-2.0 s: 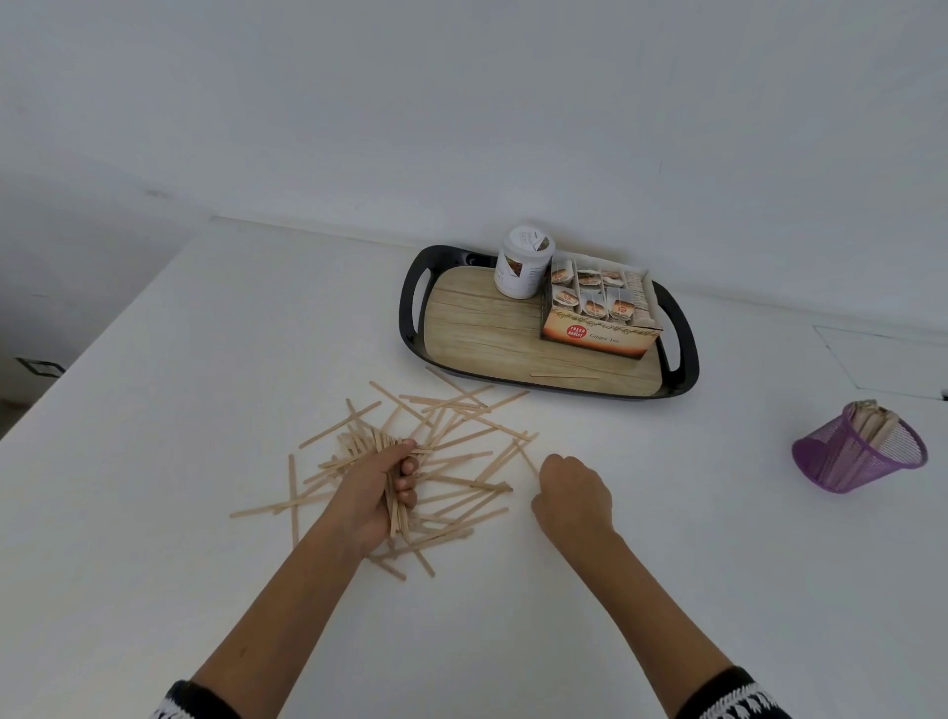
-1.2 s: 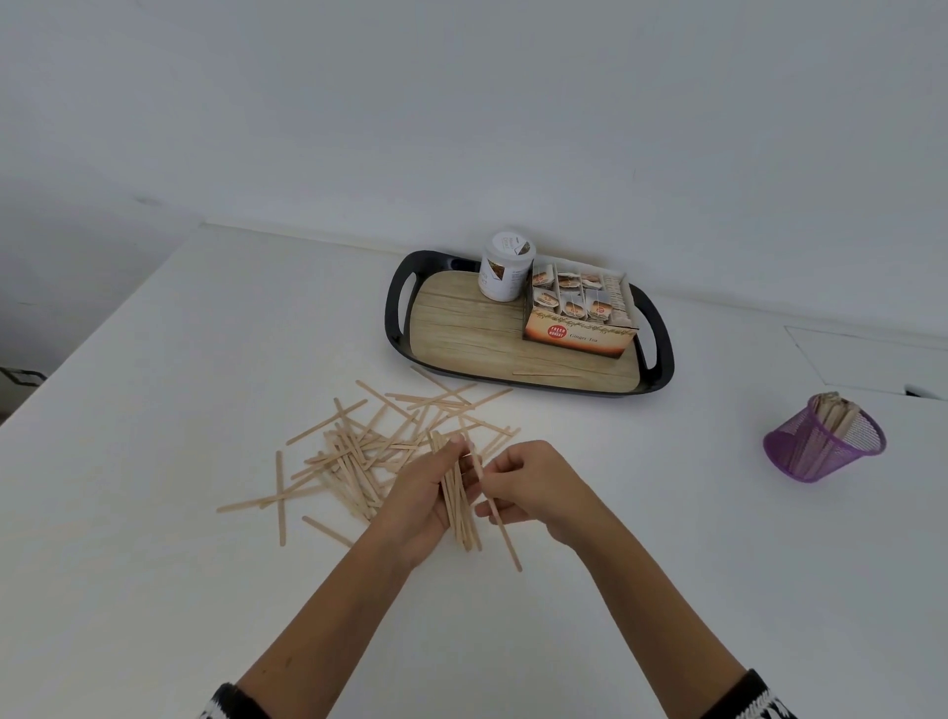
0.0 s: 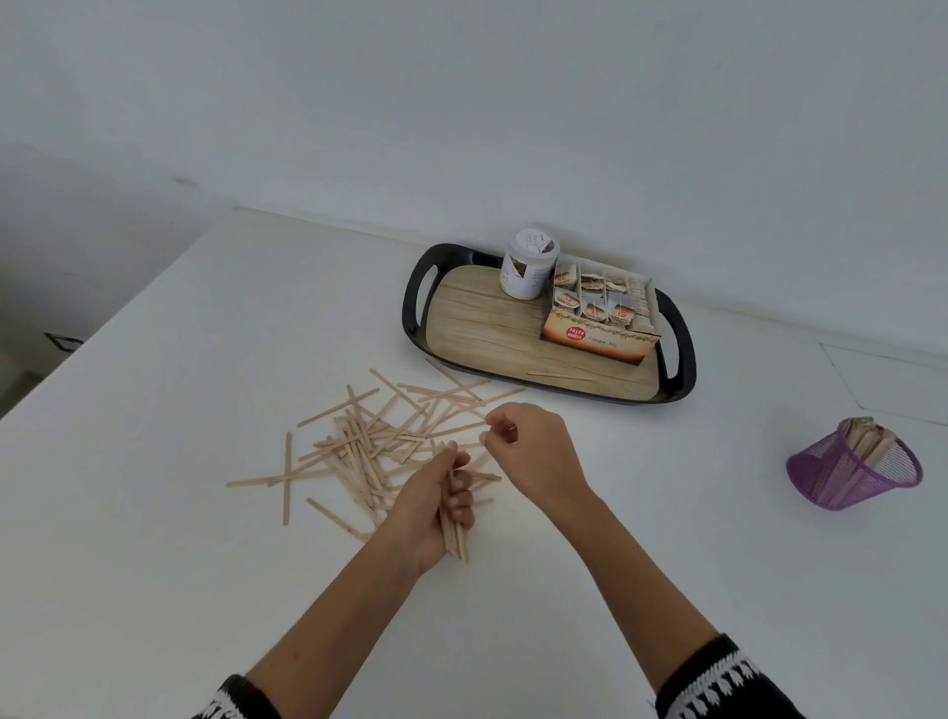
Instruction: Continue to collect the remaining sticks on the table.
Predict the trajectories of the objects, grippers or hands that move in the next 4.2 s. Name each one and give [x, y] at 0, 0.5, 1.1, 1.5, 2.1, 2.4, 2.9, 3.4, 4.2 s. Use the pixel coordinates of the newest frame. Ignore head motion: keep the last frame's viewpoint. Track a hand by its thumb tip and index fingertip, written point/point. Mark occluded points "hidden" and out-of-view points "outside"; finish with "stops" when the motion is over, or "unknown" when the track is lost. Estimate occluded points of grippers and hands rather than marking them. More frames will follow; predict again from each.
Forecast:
thick bundle of wooden stir sticks: [450, 511] [400, 510] [401, 510] [401, 510] [403, 511] [403, 511] [403, 512] [402, 513] [396, 515]
small bunch of wooden stir sticks: [452, 418] [451, 425] [489, 460] [496, 462] [499, 468] [488, 465] [468, 459] [457, 454] [496, 464]
left hand: [452, 445]/[466, 463] [419, 462]/[425, 469] [420, 465]/[426, 471] [420, 465]/[426, 473] [422, 464]/[428, 472] [422, 466]/[427, 473] [422, 466]/[428, 473] [421, 465]/[428, 472] [412, 462]/[416, 470]
right hand: [490, 431]/[485, 415] [457, 416]/[451, 389] [571, 448]/[555, 427] [557, 467]/[548, 466] [537, 518]/[536, 484] [541, 475]/[523, 469] [482, 510]/[475, 439] [485, 483]/[467, 453] [538, 494]/[521, 475]

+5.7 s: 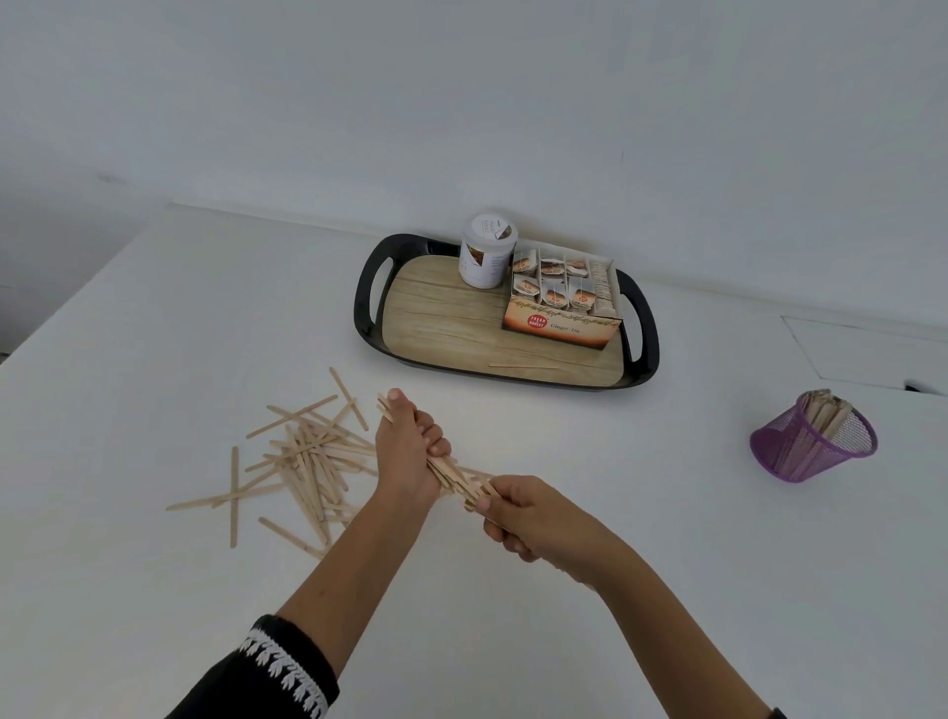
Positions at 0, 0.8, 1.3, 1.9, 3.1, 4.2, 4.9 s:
thick bundle of wooden stir sticks: [434, 460] [481, 492] [484, 500] [480, 466] [374, 499] [295, 520] [326, 529]
small bunch of wooden stir sticks: [474, 489] [511, 497] hidden hidden hidden hidden hidden
left hand: [399, 387]/[413, 417] [441, 421]/[503, 441] [458, 426]/[483, 445] [472, 386]/[488, 431] [378, 427]/[386, 474] [300, 445]/[301, 479] [361, 486]/[353, 505]
right hand: [477, 496]/[466, 517] [472, 438]/[490, 474] [491, 412]/[505, 448] [522, 506]/[481, 499] [464, 430]/[481, 417] [490, 479]/[474, 464] [429, 524]/[417, 505]

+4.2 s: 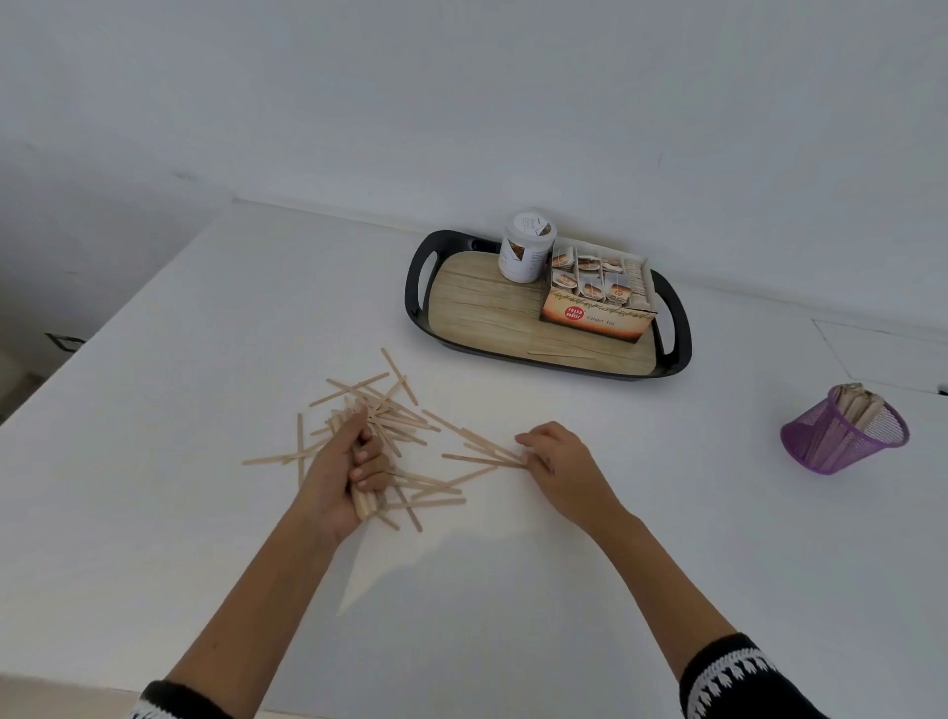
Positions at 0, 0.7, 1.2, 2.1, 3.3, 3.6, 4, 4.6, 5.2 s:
thick bundle of wooden stir sticks: [360, 474] [385, 486] [355, 498] [379, 483] [476, 462] [489, 415] [510, 433] [482, 426] [526, 441]
handful of wooden stir sticks: [378, 437] [378, 437] [415, 468] [462, 447] [504, 484] hidden hidden hidden hidden
left hand: [365, 409]/[367, 438] [414, 451]/[409, 466] [344, 429]/[366, 457] [398, 430]/[402, 441] [473, 403]/[485, 417] [513, 371]/[506, 408] [558, 397]/[540, 391] [513, 371]/[498, 396] [525, 381]/[557, 434]
right hand: [532, 452]/[516, 439] [476, 489]/[464, 473] [409, 484]/[420, 444] [492, 470]/[490, 459] [540, 426]/[531, 423] [520, 472]/[492, 469] [516, 454]/[496, 436] [494, 464]/[476, 457] [565, 449]/[538, 444]

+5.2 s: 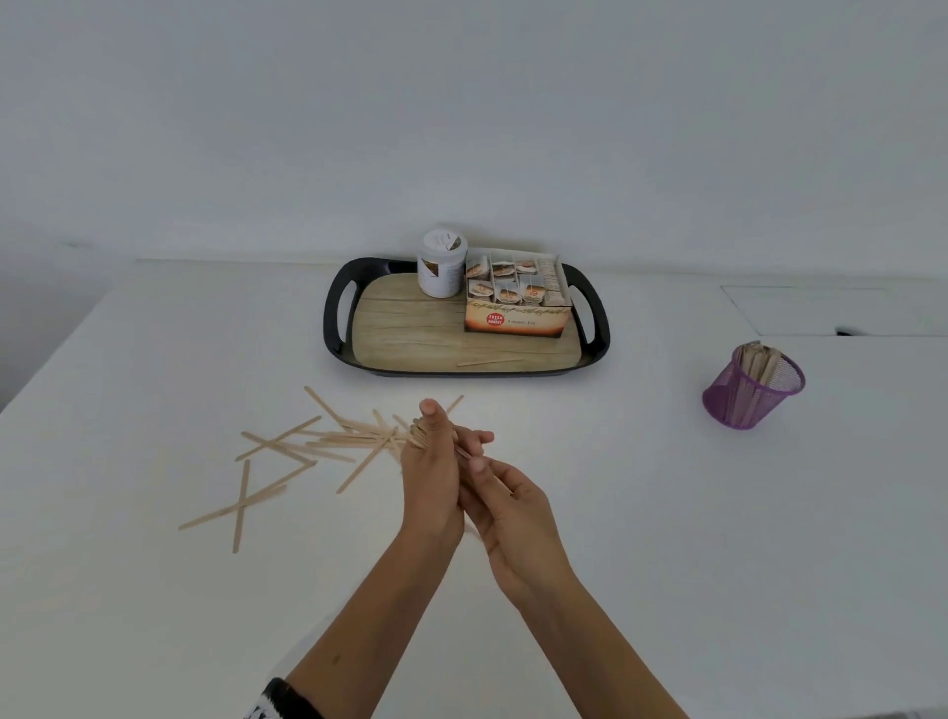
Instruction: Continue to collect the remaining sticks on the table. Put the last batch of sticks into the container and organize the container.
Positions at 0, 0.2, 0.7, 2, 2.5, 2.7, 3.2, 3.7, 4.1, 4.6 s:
thick bundle of wooden stir sticks: [447, 457] [519, 449] [723, 400] [760, 373] stops
slim bundle of wooden stir sticks: [348, 440] [348, 440] [348, 440] [348, 440] [348, 440] [348, 440] [348, 440] [361, 441] [368, 442] [386, 449]
left hand: [429, 400]/[469, 446] [494, 394]/[526, 427] [665, 368]/[667, 376] [796, 414]/[745, 364] [726, 445]/[708, 406] [677, 467]/[682, 445] [395, 484]/[390, 449] [298, 490]/[268, 457] [304, 450]/[287, 416] [338, 416]/[319, 382]
right hand: [480, 459]/[460, 457] [550, 450]/[528, 450] [767, 389]/[764, 388] [794, 337]/[774, 330] [764, 381]/[756, 381] [694, 427]/[685, 422] [553, 477]/[554, 464] [536, 482]/[544, 465] [529, 486]/[535, 467] [448, 450]/[464, 408]

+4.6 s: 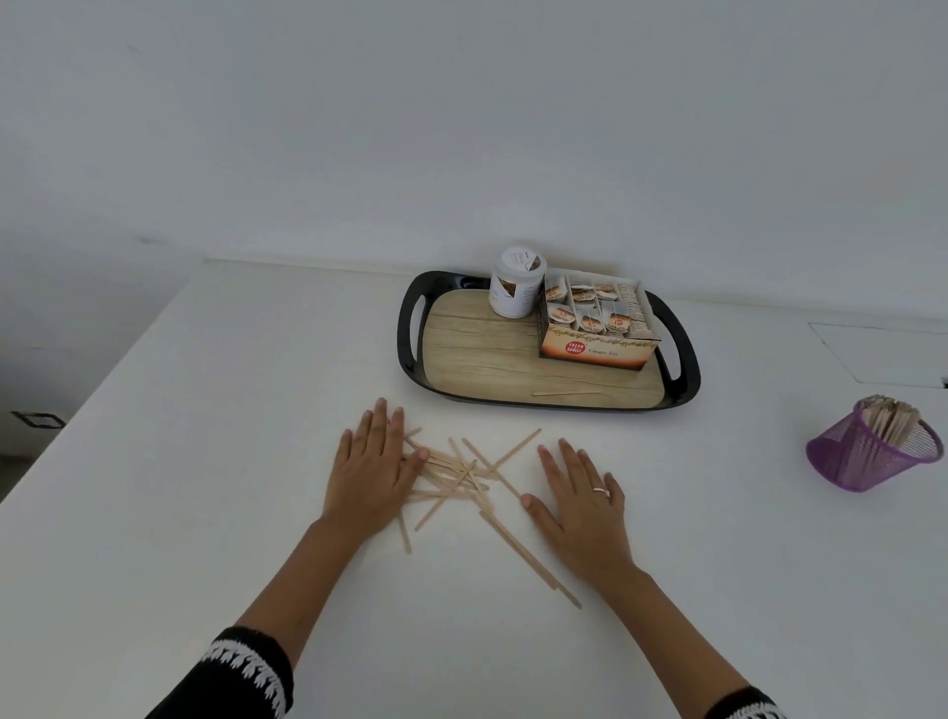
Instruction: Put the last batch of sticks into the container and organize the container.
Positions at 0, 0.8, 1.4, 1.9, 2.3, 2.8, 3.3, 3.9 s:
slim bundle of wooden stir sticks: [452, 477] [509, 505] [495, 499] [496, 490] [491, 483] [510, 484] [518, 481] [587, 421]
left hand: [419, 448]/[393, 405] [484, 447]/[489, 429] [458, 505]/[465, 473] [444, 508]/[441, 483] [443, 505]/[437, 483] [440, 507]/[438, 484] [442, 495]/[420, 453] [442, 496]/[420, 454]
right hand: [533, 493]/[546, 445] [537, 493]/[525, 484] [512, 552]/[525, 516] [487, 506]/[520, 458] [493, 532]/[491, 505] [511, 504]/[500, 467] [521, 481]/[507, 460] [572, 394]/[577, 412]

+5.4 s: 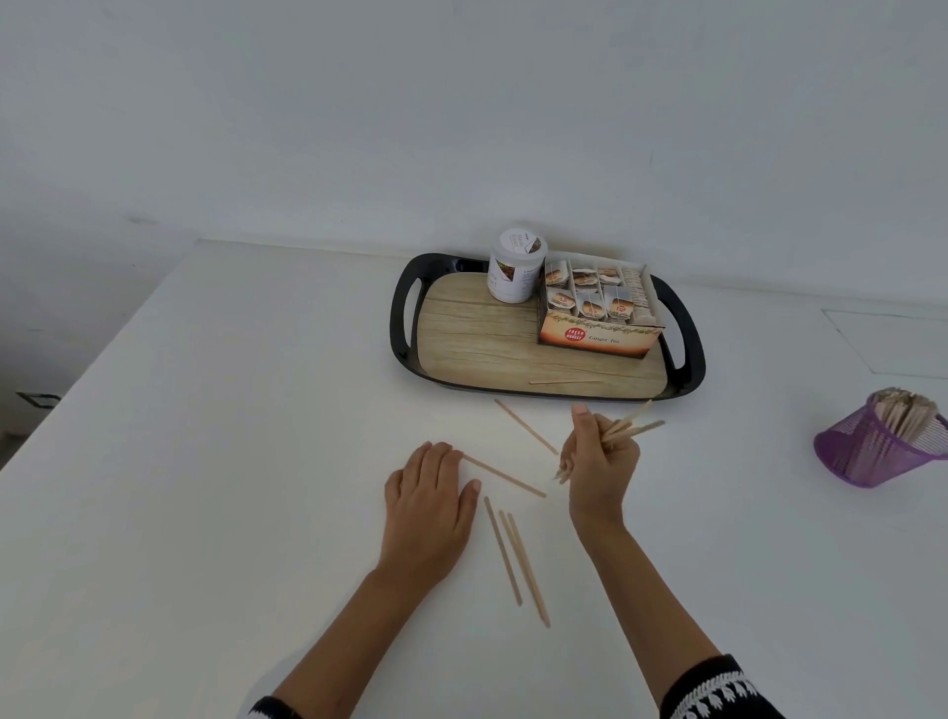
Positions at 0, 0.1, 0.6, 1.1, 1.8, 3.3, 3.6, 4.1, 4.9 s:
slim bundle of wooden stir sticks: [601, 442] [593, 453] [592, 437] [576, 439] [472, 481] [422, 473] [422, 477] [415, 479] [415, 500]
wooden stir stick: [566, 383] [566, 383] [566, 383] [566, 383] [566, 383] [496, 402] [423, 466] hidden hidden
wooden stir stick: [526, 427] [526, 427] [526, 427] [526, 427] [526, 427] [526, 427] [526, 427] [523, 422] [517, 473]
left hand: [469, 480]/[456, 459] [469, 480]/[458, 464] [469, 481]/[461, 468] [464, 477]/[461, 464] [457, 442]/[489, 455] [401, 428]/[440, 428] [406, 432]/[435, 435] [412, 437]/[423, 443] [406, 451]/[424, 460]
right hand: [578, 412]/[575, 457] [574, 413]/[571, 457] [570, 397]/[577, 452] [541, 424]/[555, 463] [457, 523]/[480, 425] [489, 403]/[483, 408] [431, 450]/[419, 458] [509, 441]/[518, 421] [541, 486]/[531, 485]

